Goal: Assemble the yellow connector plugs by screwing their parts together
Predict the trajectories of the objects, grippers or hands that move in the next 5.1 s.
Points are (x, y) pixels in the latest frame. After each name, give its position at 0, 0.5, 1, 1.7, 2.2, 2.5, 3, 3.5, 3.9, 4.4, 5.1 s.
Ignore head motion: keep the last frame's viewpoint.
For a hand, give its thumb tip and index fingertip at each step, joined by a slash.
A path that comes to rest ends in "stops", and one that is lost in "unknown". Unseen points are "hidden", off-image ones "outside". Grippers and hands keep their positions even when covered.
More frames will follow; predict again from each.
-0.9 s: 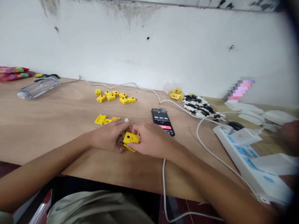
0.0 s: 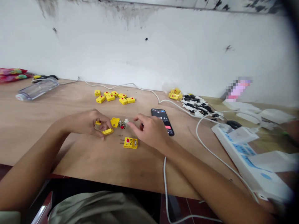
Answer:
yellow plug cover: (107, 131) (108, 138) (110, 138) (111, 134) (112, 135) (112, 135) hidden hidden hidden hidden hidden
small screwdriver with purple and red handle: hidden hidden hidden hidden (147, 115) (143, 121) (138, 125) (139, 126) (139, 127) (137, 129) (136, 128)
left hand: (106, 139)/(110, 132) (104, 138)/(109, 133) (105, 140)/(105, 135) (105, 136)/(105, 134) (112, 120)/(116, 118) (124, 142)/(130, 137) (124, 146)/(128, 138) (123, 147)/(127, 141) (123, 147)/(127, 141) (128, 146)/(130, 141) (128, 146)/(130, 143)
right hand: (129, 123)/(134, 122) (132, 125)/(135, 130) (127, 139)/(132, 138) (131, 130)/(136, 136) (146, 117)/(137, 106) (144, 117)/(138, 106) (136, 123)/(133, 115) (138, 122)/(135, 115) (137, 123)/(135, 116) (130, 127)/(127, 119) (135, 124)/(127, 119)

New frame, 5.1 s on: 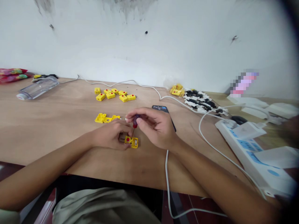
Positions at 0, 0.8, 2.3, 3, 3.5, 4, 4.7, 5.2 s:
left hand: (128, 143)/(130, 141) (127, 142)/(130, 141) (127, 143)/(130, 141) (127, 143)/(130, 141) (128, 143)/(130, 139) (128, 140)/(132, 139) (127, 136)/(132, 141) (130, 134)/(130, 139)
right hand: (134, 121)/(126, 115) (132, 122)/(124, 115) (133, 119)/(127, 108) (134, 119)/(127, 112) (131, 125)/(126, 118) (134, 121)/(126, 114) (136, 120)/(125, 111) (131, 127)/(128, 120)

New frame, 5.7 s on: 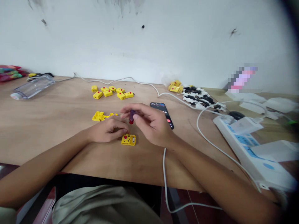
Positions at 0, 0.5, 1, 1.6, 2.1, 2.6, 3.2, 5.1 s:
small screwdriver with purple and red handle: (131, 121) (132, 122) (131, 121) (134, 116) (133, 118) (133, 124) (128, 128) (129, 126)
left hand: (127, 132)/(127, 138) (127, 132)/(126, 138) (128, 131)/(129, 137) (128, 132)/(127, 134) (117, 130)/(119, 133) (119, 133)/(122, 131) (125, 142)/(127, 135) (125, 141)/(127, 138)
right hand: (132, 116)/(121, 108) (126, 124)/(123, 117) (132, 116)/(123, 106) (138, 110)/(129, 102) (135, 113)/(131, 104) (132, 120)/(127, 111) (128, 125)/(118, 116) (125, 129)/(121, 123)

